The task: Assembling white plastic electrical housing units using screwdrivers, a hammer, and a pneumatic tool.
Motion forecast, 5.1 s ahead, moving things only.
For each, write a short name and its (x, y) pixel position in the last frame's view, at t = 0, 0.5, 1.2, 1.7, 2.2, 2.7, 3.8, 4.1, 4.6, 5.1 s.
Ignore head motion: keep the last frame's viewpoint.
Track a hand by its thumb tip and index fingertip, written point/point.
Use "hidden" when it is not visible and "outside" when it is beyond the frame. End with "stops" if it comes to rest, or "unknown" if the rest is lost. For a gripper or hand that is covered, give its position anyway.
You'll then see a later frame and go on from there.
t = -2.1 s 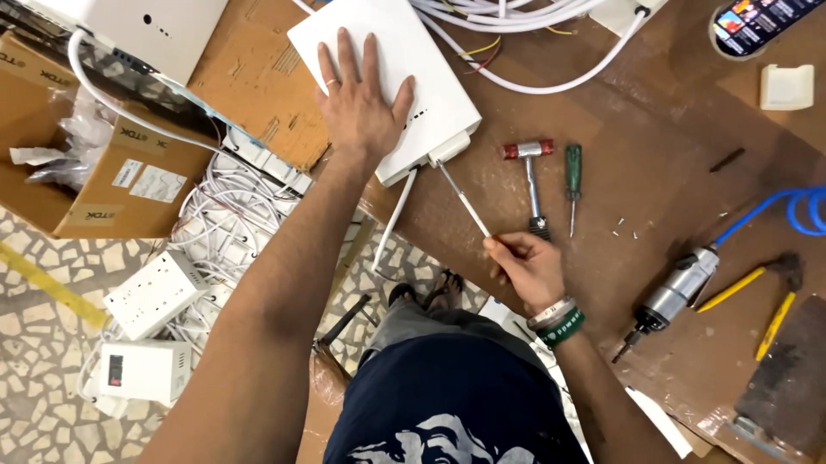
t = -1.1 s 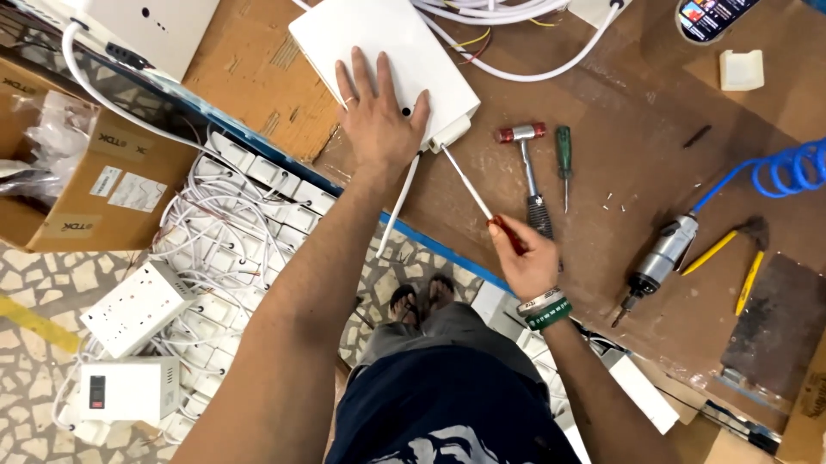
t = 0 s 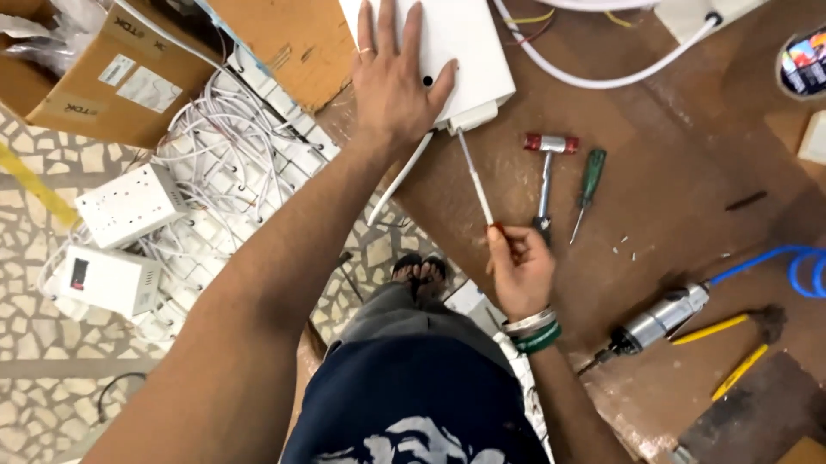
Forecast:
white electrical housing with cable: (436, 52) (444, 53) (443, 54) (409, 32) (410, 10) outside outside (423, 6) (414, 5) (412, 21)
long red-handled screwdriver: (487, 210) (484, 194) (480, 198) (583, 167) (554, 78) (498, 50) (502, 178) (503, 176) (499, 174) (506, 164)
left hand: (452, 63)/(414, 5) (450, 51)/(420, 5) (451, 50)/(422, 10) (402, 41)/(339, 22) (394, 39)/(349, 32) (353, 28)/(333, 17) (487, 24)/(476, 22) (485, 27)/(471, 32) (478, 32)/(469, 35) (479, 34)/(468, 35)
right hand: (493, 236)/(496, 233) (481, 227)/(498, 212) (481, 222)/(489, 214) (516, 201)/(531, 214) (470, 69)/(508, 86) (398, 64)/(463, 32) (519, 226)/(534, 193) (520, 225)/(536, 191) (516, 218)/(530, 184) (527, 202)/(539, 175)

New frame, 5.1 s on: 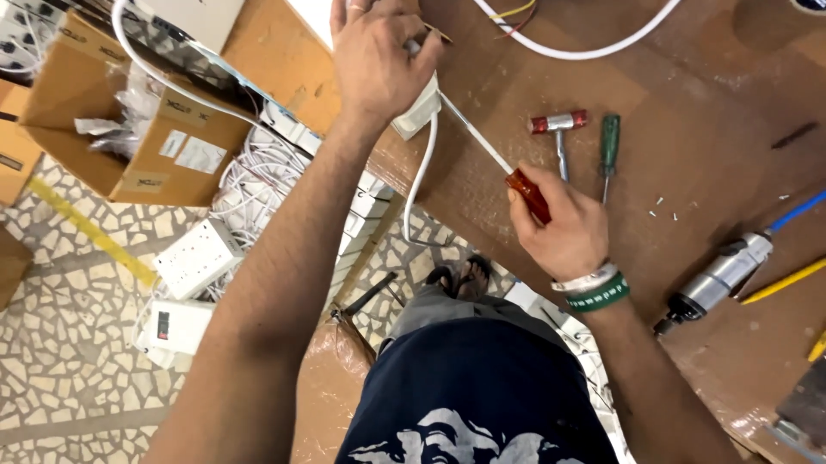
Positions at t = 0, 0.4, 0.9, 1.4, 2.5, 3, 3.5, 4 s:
white electrical housing with cable: (368, 45) (374, 50) (363, 50) (323, 31) (301, 53) (440, 200) outside outside
long red-handled screwdriver: (497, 159) (507, 165) (507, 170) (579, 140) (600, 141) stops
left hand: (434, 40)/(426, 43) (438, 47)/(430, 54) (428, 47)/(422, 50) (312, 36)/(331, 50) outside unknown
right hand: (519, 194)/(524, 164) (521, 196)/(518, 174) (525, 194)/(519, 179) (507, 188)/(530, 150) (332, 156)/(343, 150) (445, 403)/(443, 384) outside outside

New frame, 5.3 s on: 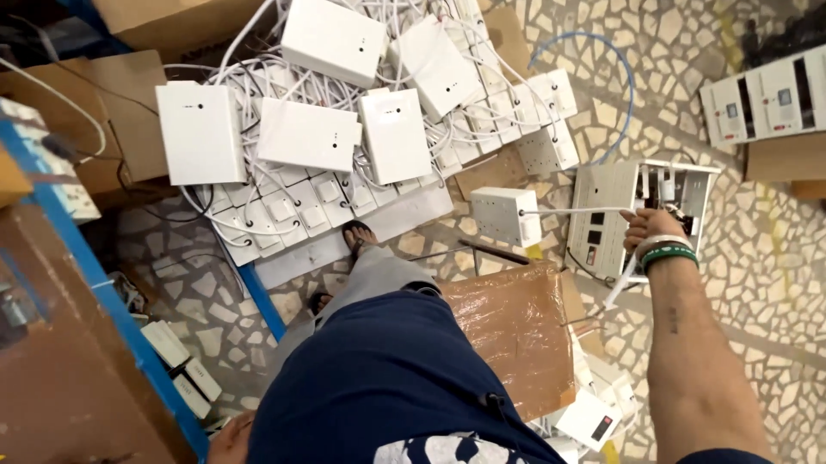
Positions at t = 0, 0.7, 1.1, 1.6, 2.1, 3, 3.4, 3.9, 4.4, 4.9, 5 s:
white electrical housing with cable: (506, 215) (514, 195) (527, 179) (526, 218) hidden hidden hidden hidden hidden hidden hidden
left hand: (244, 413)/(261, 406) (224, 457)/(226, 446) outside/(212, 459) outside outside outside outside outside outside outside outside
right hand: (644, 210)/(630, 209) (647, 207)/(633, 199) (720, 151)/(699, 148) (227, 356)/(207, 354) (467, 252)/(462, 270) outside outside outside outside outside outside

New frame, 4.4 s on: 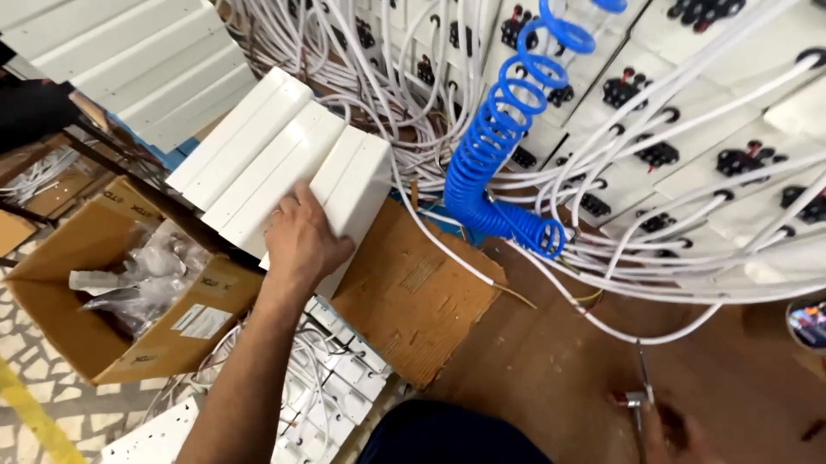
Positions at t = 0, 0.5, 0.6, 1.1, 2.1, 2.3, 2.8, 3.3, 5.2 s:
white electrical housing with cable: (341, 206) (322, 281) (332, 308) (548, 415) (539, 406) (525, 396) (528, 387) (539, 382) (571, 429)
small red-faced hammer: (638, 425) (638, 425) (638, 425) (638, 425) (638, 425) (638, 425) outside outside outside
left hand: (344, 234)/(308, 198) (324, 314)/(276, 284) (330, 337)/(285, 311) (519, 452)/(554, 386) (554, 419)/(535, 375) outside/(596, 398) outside/(575, 383) (597, 460)/(555, 368) (592, 458)/(573, 389)
right hand: (650, 409)/(667, 407) (586, 442)/(598, 427) (581, 451)/(592, 435) (741, 462)/(681, 391) (677, 458)/(654, 438) (674, 462)/(659, 444) outside outside outside

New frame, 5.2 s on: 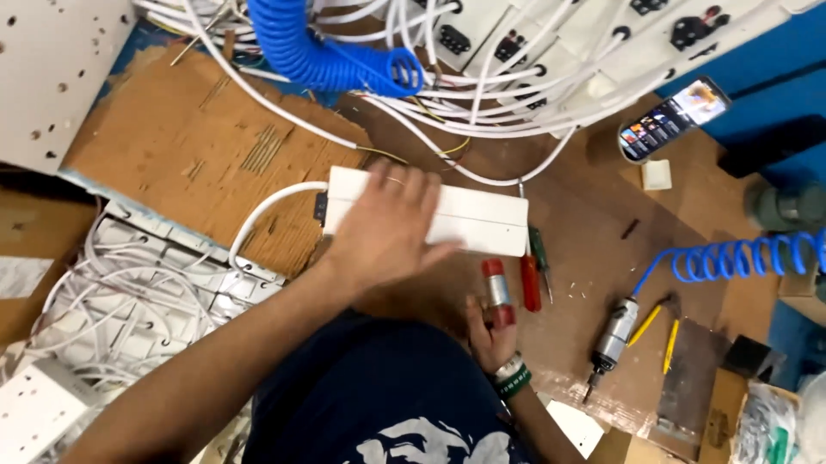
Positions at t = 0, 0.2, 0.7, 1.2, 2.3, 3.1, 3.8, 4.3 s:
white electrical housing with cable: (426, 217) (424, 215) (426, 215) (400, 211) (410, 214) (432, 213) stops
small red-faced hammer: (498, 309) (513, 325) (505, 310) (560, 304) (642, 304) (700, 325) stops
left hand: (446, 235)/(424, 179) (455, 255)/(439, 176) (452, 253)/(433, 177) (457, 251)/(443, 174) (454, 256)/(447, 177) (522, 328)/(529, 268) (514, 334)/(526, 289) (480, 288)/(480, 291)
right hand: (459, 307)/(468, 312) (480, 314)/(480, 316) (467, 314)/(470, 318) (556, 287)/(500, 308) (567, 297)/(583, 289) (560, 299)/(558, 296) (561, 293)/(556, 291) (481, 300)/(487, 288)

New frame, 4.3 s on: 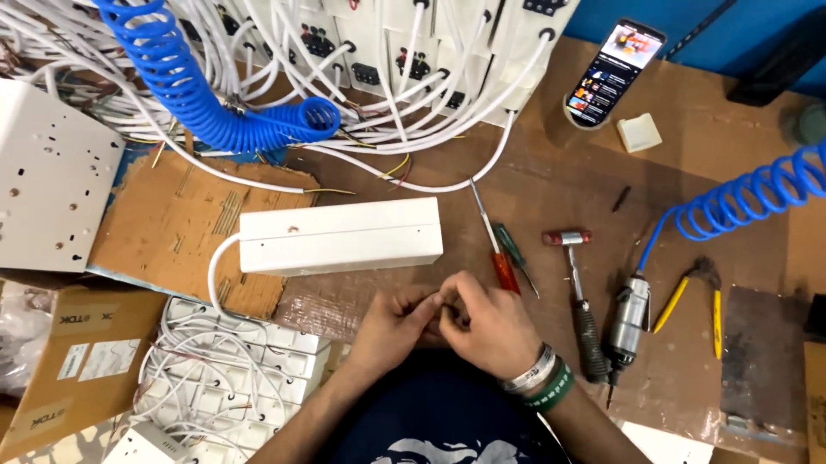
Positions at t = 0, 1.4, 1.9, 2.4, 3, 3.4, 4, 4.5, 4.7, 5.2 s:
white electrical housing with cable: (341, 237) (341, 237) (341, 237) (341, 237) (341, 237) (341, 237) (341, 237) (351, 238) (356, 239) (371, 255)
silver pneumatic screwdriver: (629, 325) (629, 325) (629, 325) (635, 310) (598, 315) (360, 279) (365, 213) (433, 164) (451, 170) (452, 185)
small metal screw: hidden hidden hidden hidden hidden (436, 283) (434, 286) (443, 238) (446, 238) hidden
left hand: (443, 299)/(448, 302) (428, 320)/(424, 317) (427, 317)/(424, 313) (423, 322)/(419, 325) (434, 330)/(438, 319) (420, 303)/(431, 289) (424, 298)/(429, 287) (449, 244)/(444, 196) (449, 245)/(443, 200) (464, 279)/(443, 229)
right hand: (443, 310)/(444, 297) (653, 65)/(664, 31) (649, 61)/(665, 33) (627, 287)/(671, 279) (645, 287)/(612, 265) (562, 226)/(526, 215) (556, 223)/(517, 206) (515, 196)/(501, 176) (523, 204)/(506, 181) (484, 212)/(488, 200)

